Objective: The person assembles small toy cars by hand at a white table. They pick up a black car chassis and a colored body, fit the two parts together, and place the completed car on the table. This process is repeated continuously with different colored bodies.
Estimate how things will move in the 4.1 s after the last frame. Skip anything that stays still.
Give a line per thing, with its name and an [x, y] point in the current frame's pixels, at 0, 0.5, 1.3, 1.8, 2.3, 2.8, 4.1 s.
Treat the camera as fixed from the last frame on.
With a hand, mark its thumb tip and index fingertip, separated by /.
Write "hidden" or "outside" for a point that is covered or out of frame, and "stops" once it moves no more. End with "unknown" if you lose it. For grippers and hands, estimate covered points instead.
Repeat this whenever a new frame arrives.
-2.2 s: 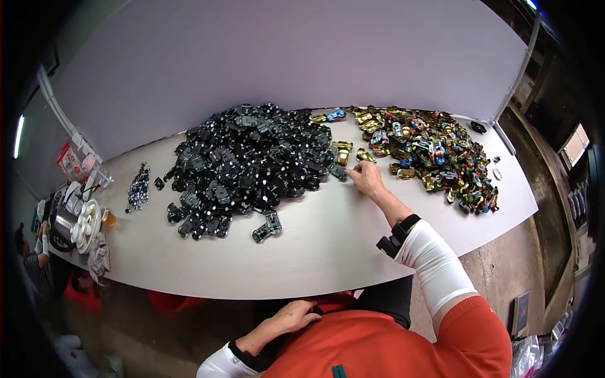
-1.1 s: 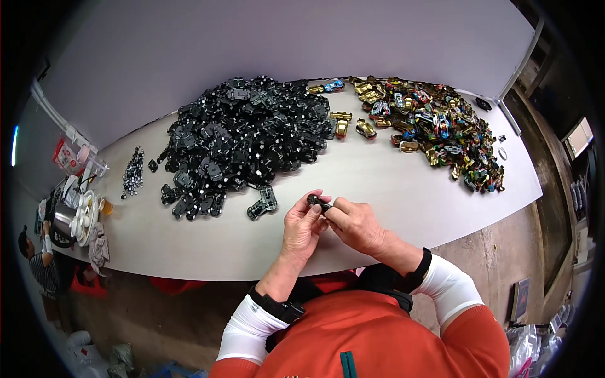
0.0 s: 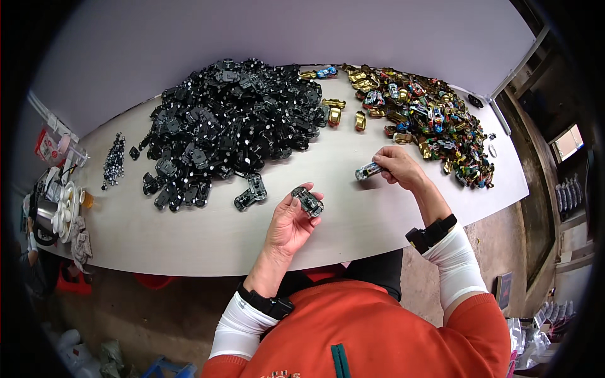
silver-white car body: [368, 171] [361, 176] [366, 174] [368, 171] [368, 178] [372, 168] [337, 204]
left hand: [297, 199]/[308, 183] [300, 202]/[311, 185] [302, 206]/[310, 188] [301, 199]/[318, 193] [299, 200]/[314, 191] [302, 203]/[314, 189] [313, 211]/[312, 191]
right hand: [374, 155]/[375, 160] [390, 156]/[394, 156] [363, 175]/[376, 170] [371, 176]/[375, 164] [381, 175]/[368, 168] [371, 178]/[383, 172] [336, 216]/[338, 206]

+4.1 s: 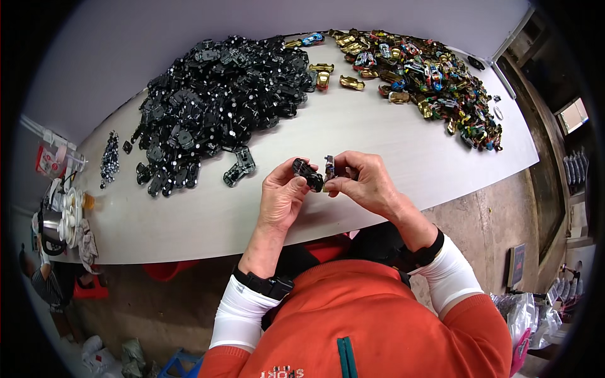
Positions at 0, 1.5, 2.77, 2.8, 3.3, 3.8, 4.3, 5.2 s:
black car chassis: [308, 175] [306, 183] [310, 180] [310, 180] [316, 181] [310, 194] [318, 197] [321, 196]
left hand: [303, 179]/[302, 158] [304, 175]/[301, 171] [311, 173]/[301, 172] [311, 173]/[301, 173] [317, 176]/[306, 177] [313, 188]/[315, 177] [321, 196]/[324, 188] [321, 192]/[323, 189]
right hand: [329, 183]/[331, 172] [341, 181]/[343, 171] [334, 189]/[330, 186] [334, 189]/[330, 186] [335, 189]/[334, 188] [346, 185]/[339, 186] [339, 193]/[337, 195] [332, 191]/[329, 195]

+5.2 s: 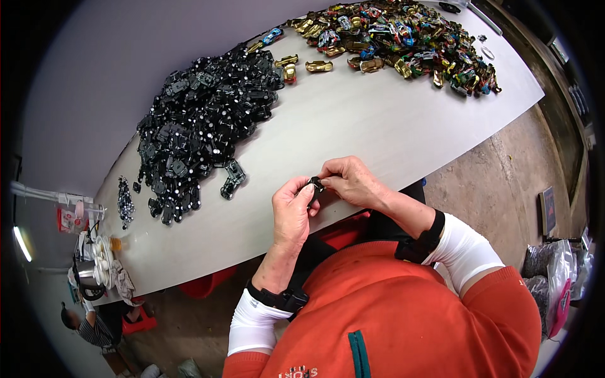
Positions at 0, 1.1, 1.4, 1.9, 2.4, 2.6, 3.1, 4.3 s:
black car chassis: [230, 187] [230, 187] [230, 187] [230, 188] [243, 188] [288, 197] [290, 209] [263, 200]
red and white car body with gold interior: [319, 66] [319, 66] [316, 67] [330, 121] [329, 129] [329, 129] [329, 129] [291, 178]
left hand: [311, 184]/[314, 181] [331, 223]/[335, 215] [332, 251]/[330, 235] [238, 196]/[222, 185] [247, 200]/[235, 189] [282, 207]/[284, 196] [282, 213]/[292, 199] [264, 207]/[257, 186]
right hand: [324, 181]/[322, 185] [343, 111]/[342, 109] [327, 73]/[325, 66] [334, 113]/[334, 113] [282, 166]/[280, 169] [293, 188]/[294, 192] [339, 117]/[345, 111] [296, 176]/[290, 171]

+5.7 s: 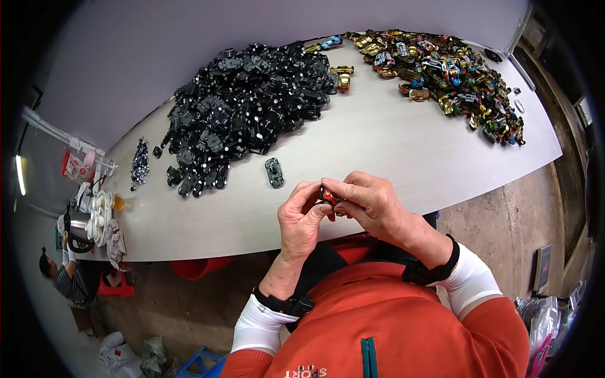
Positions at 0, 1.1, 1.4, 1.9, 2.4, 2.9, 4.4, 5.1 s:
black car chassis: [321, 198] [324, 191] [329, 194] [329, 194] [330, 187] [323, 182] [336, 203] [340, 204]
red and white car body with gold interior: [331, 198] [339, 190] [344, 192] hidden hidden hidden hidden hidden
left hand: [330, 205]/[327, 183] [315, 186]/[317, 186] [322, 188]/[322, 186] [328, 189]/[321, 187] [329, 181]/[321, 184] [324, 174]/[323, 171] [342, 202]/[346, 198] [346, 204]/[350, 198]
right hand: [341, 203]/[324, 185] [351, 195]/[342, 188] [354, 194]/[345, 188] [352, 194]/[346, 193] [352, 191]/[348, 191] [356, 190]/[351, 188] [352, 198]/[352, 201] [365, 192]/[358, 193]

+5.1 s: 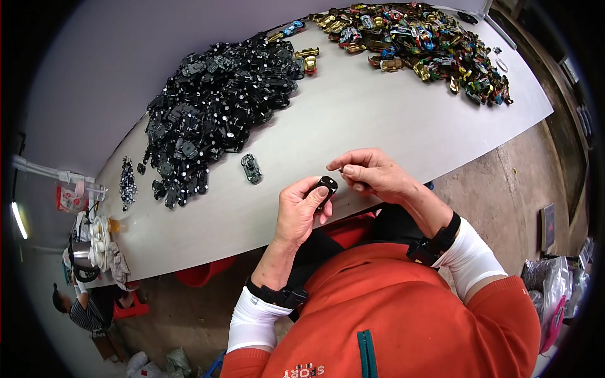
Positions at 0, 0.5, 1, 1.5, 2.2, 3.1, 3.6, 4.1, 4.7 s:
black car chassis: [321, 191] [369, 244] hidden hidden hidden hidden hidden hidden hidden
black car chassis: [251, 168] [251, 168] [259, 161] [312, 180] [293, 144] [298, 120] [284, 140] [295, 156] [300, 159]
red and blue car body: hidden hidden hidden hidden [325, 84] [352, 114] [353, 110] [324, 144] [322, 141]
left hand: [327, 190]/[331, 183] [309, 221]/[307, 207] [267, 165]/[255, 169] [309, 185]/[313, 179] [290, 145]/[297, 136] [291, 117]/[297, 111] [282, 148]/[288, 128] [297, 162]/[290, 135] [309, 168]/[293, 140]
right hand: [344, 175]/[337, 176] [380, 234]/[385, 236] [377, 236]/[373, 225] [313, 171]/[307, 168] [327, 80]/[332, 78] [341, 90]/[351, 92] [358, 116]/[359, 106] [329, 149]/[324, 139] [323, 155]/[327, 139]

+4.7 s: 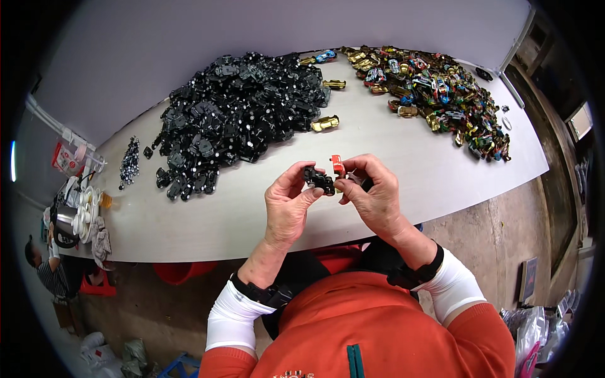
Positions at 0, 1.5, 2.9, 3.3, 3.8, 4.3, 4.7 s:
black car chassis: [320, 180] [322, 185] [301, 189] [309, 194] [311, 189] [312, 191] [319, 215]
red and blue car body: [338, 169] [332, 184] [315, 187] [324, 193] [319, 185] [313, 177] [325, 208]
left hand: [323, 191]/[314, 162] [328, 201]/[323, 172] [298, 183]/[300, 180] [307, 187]/[304, 183] [313, 185]/[306, 182] [315, 186]/[321, 182] [323, 217]/[331, 210]
right hand: [337, 182]/[344, 168] [339, 196]/[332, 169] [333, 195]/[323, 195] [334, 199]/[330, 201] [339, 199]/[334, 200] [347, 206]/[341, 208] [343, 212]/[335, 213]

